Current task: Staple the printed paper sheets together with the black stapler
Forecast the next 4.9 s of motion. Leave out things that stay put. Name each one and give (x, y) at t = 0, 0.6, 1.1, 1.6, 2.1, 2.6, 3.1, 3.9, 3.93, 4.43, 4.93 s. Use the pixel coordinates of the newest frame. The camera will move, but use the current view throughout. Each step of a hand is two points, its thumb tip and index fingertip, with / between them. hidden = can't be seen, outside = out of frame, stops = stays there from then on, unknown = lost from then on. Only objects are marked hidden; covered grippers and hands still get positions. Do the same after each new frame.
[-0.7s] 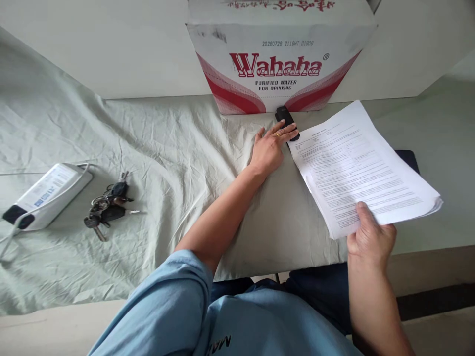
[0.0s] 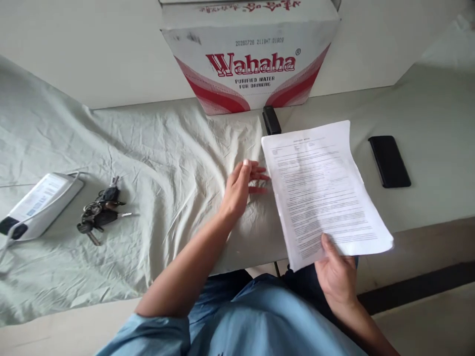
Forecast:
stack of printed paper sheets: (316, 178) (292, 197) (294, 188) (293, 193) (292, 193) (290, 192) (289, 193) (288, 190) (288, 190) (287, 191) (285, 187)
left hand: (254, 156)/(263, 166) (263, 182)/(262, 181) (246, 164)/(253, 162) (248, 163)/(256, 164) (258, 175)/(261, 168) (256, 171)/(262, 169) (250, 165)/(257, 167) (248, 165)/(258, 166) (249, 164)/(259, 166) (249, 165)/(261, 167) (253, 168)/(257, 168)

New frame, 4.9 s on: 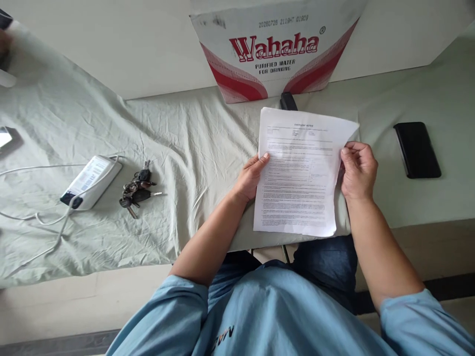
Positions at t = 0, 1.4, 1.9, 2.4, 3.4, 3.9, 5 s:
stack of printed paper sheets: (301, 174) (334, 179) (328, 188) (336, 175) (346, 168) (344, 166) (342, 164)
left hand: (270, 153)/(273, 155) (264, 157)/(264, 159) (273, 167)/(269, 163) (276, 153)/(271, 158) (290, 127)/(283, 133) (284, 137)/(281, 138) (280, 139)/(281, 135)

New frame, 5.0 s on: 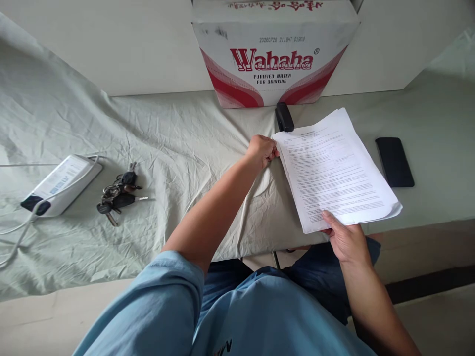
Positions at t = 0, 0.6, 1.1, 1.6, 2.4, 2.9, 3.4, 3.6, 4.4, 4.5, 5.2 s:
stack of printed paper sheets: (332, 173) (332, 173) (324, 177) (329, 173) (330, 192) (281, 196) (286, 194) stops
left hand: (274, 146)/(276, 143) (283, 142)/(273, 144) (279, 144)/(272, 142) unknown
right hand: (322, 209)/(332, 190) (316, 212)/(324, 194) (324, 207)/(328, 194) (326, 204)/(326, 194) (322, 230)/(323, 212) (353, 215)/(354, 203) (317, 170)/(320, 170) (324, 169)/(327, 169) (327, 169)/(327, 170) (327, 169)/(327, 170) (336, 165)/(334, 170)

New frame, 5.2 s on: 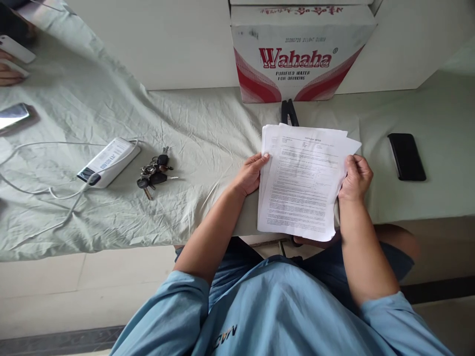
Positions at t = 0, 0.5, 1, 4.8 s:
stack of printed paper sheets: (303, 182) (305, 184) (303, 185) (346, 188)
left hand: (273, 153)/(275, 157) (275, 154)/(277, 158) (278, 160)/(280, 164) (303, 117)/(294, 115)
right hand: (349, 155)/(346, 161) (346, 156)/(346, 162) (344, 155)/(344, 162) (356, 213)/(362, 203)

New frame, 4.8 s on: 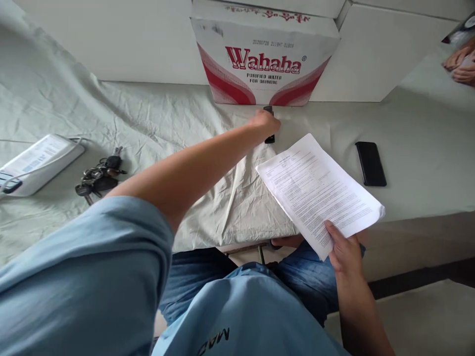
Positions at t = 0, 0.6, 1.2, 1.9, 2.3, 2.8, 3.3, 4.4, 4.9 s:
stack of printed paper sheets: (318, 194) (316, 193) (313, 191) (309, 188) (311, 184) (309, 185) (313, 189) (339, 169) (338, 173)
black stapler: (269, 125) (259, 133) (259, 133) (259, 133) (261, 131) (260, 132) (255, 117) stops
bunch of keys: (101, 176) (101, 176) (160, 150) (222, 116) (222, 116) (222, 116) (227, 113) hidden hidden
left hand: (279, 122)/(270, 119) (202, 136)/(194, 128) (176, 132)/(167, 136) (240, 133)/(244, 132) (246, 151)/(259, 132) (245, 149)/(263, 138) (242, 132)/(246, 113) unknown
right hand: (325, 219)/(332, 208) (318, 221)/(324, 208) (316, 218)/(322, 206) (311, 215)/(318, 204) (307, 211)/(315, 203) (304, 213)/(310, 204) (308, 218)/(314, 207) (333, 208)/(343, 196) (326, 209)/(336, 197)

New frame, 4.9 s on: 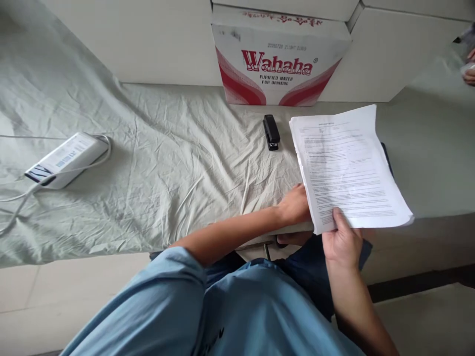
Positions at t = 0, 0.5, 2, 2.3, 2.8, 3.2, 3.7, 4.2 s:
stack of printed paper sheets: (347, 171) (290, 173) (279, 177) (283, 176) stops
left hand: (325, 207)/(328, 202) (270, 157)/(267, 162) (264, 164)/(262, 159) (259, 155)/(258, 154) (261, 155)/(266, 161) (266, 158)/(270, 152) (261, 152)/(265, 154) (257, 148)/(265, 158)
right hand: (336, 205)/(345, 195) (334, 207)/(331, 196) (354, 174)/(360, 163) (317, 161)/(322, 167) (326, 161)/(330, 170) (324, 161)/(326, 173) (327, 159)/(329, 165) (328, 159)/(330, 165)

